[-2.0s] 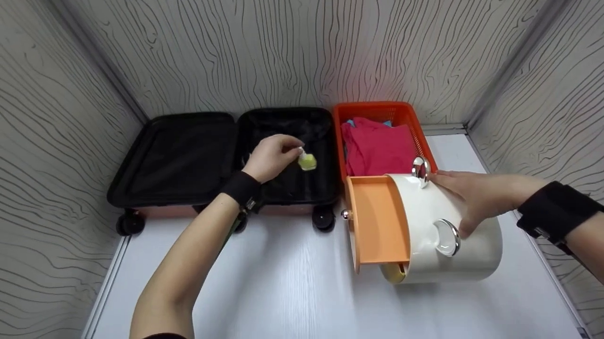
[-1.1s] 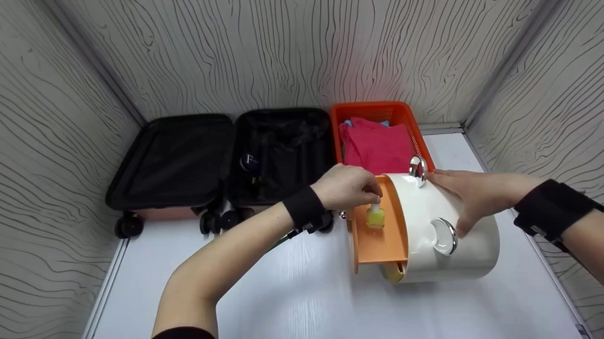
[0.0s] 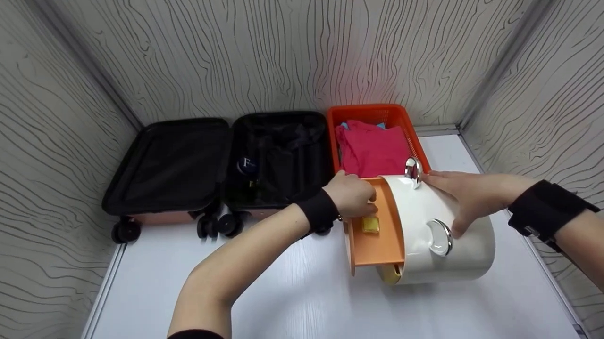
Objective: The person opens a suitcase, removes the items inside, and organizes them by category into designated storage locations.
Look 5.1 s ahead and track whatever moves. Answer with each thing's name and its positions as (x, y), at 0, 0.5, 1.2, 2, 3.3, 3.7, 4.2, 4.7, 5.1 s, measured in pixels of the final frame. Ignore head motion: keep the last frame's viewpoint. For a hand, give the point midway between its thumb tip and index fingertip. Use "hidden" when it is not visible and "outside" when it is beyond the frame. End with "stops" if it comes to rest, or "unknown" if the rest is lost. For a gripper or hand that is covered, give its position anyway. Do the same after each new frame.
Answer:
white cosmetics organizer with chrome handles: (433, 230) (433, 230) (432, 229) (432, 230) (435, 229) (444, 229) stops
orange organizer drawer: (375, 224) (375, 224) (375, 222) (391, 222) (405, 218) stops
yellow organizer drawer: (389, 273) (389, 273) (389, 273) (389, 273) (383, 233) (381, 230) stops
left hand: (377, 217) (342, 212) (358, 224) (390, 226) (380, 238) (367, 237) (356, 238) (289, 190) (262, 191)
right hand: (439, 213) (439, 215) (437, 220) (438, 219) (446, 218) (453, 219) stops

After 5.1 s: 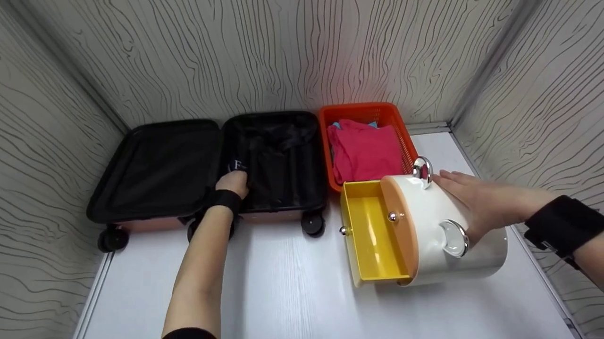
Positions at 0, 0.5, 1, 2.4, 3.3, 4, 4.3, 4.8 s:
left hand: (254, 194) (257, 196) (281, 177) (383, 252) (371, 230) (350, 243) (353, 243) (374, 243)

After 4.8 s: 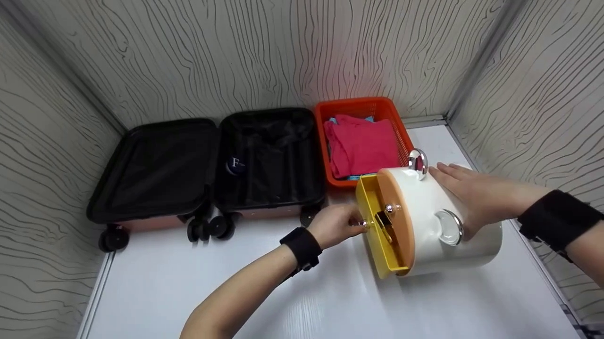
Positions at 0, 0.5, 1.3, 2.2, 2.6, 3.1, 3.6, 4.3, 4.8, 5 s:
gray-green organizer drawer: hidden (380, 245) (379, 238) (375, 235) (366, 234) (360, 234) stops
left hand: (372, 235) (388, 234) (380, 242) (372, 243) (352, 244) (340, 245) (324, 226) (257, 179) (253, 173) (249, 176)

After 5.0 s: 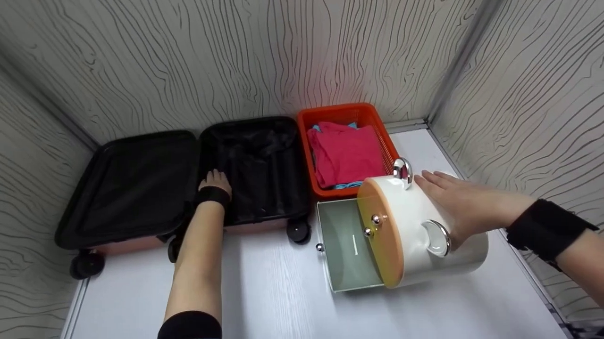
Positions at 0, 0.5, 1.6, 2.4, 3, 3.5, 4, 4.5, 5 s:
round dark blue compact: hidden hidden (335, 222) (354, 254) (353, 257) (353, 257) (353, 257) (353, 257) hidden
gray-green organizer drawer: (347, 246) (347, 246) (347, 246) (347, 246) (347, 246) (347, 246) (349, 246) (357, 246) (367, 246)
left hand: (233, 188) (233, 197) (338, 225) (354, 258) (351, 230) (323, 254) (328, 257) (347, 255) (365, 252)

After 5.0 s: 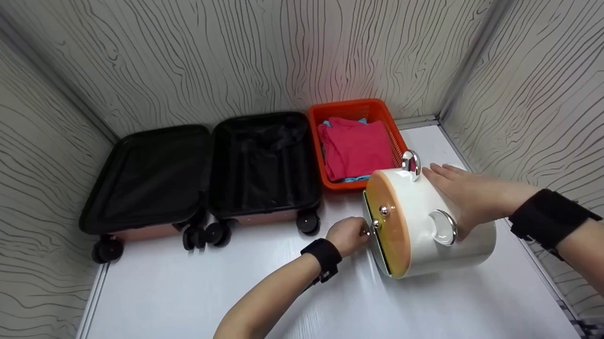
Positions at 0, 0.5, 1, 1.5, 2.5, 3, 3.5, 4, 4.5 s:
white cosmetics organizer with chrome handles: (430, 223) (429, 223) (430, 222) (430, 221) (438, 221) (450, 220) (470, 198) (469, 179) (464, 153)
orange organizer drawer: (392, 217) (392, 217) (392, 217) (392, 217) (408, 215) (444, 216) (474, 203) (474, 185) (463, 166)
yellow organizer drawer: (381, 228) (381, 228) (381, 228) (381, 228) (396, 227) (427, 228) (458, 217) (464, 201) (460, 181)
gray-green organizer drawer: (375, 237) (375, 239) (376, 239) (376, 239) (388, 240) (414, 241) (442, 231) (450, 217) (456, 196)
left hand: (373, 244) (376, 242) (320, 195) (246, 178) (243, 180) (250, 174) unknown
right hand: (443, 213) (441, 214) (441, 200) (417, 172) (433, 171) (450, 161) (465, 149) (465, 149) (462, 139)

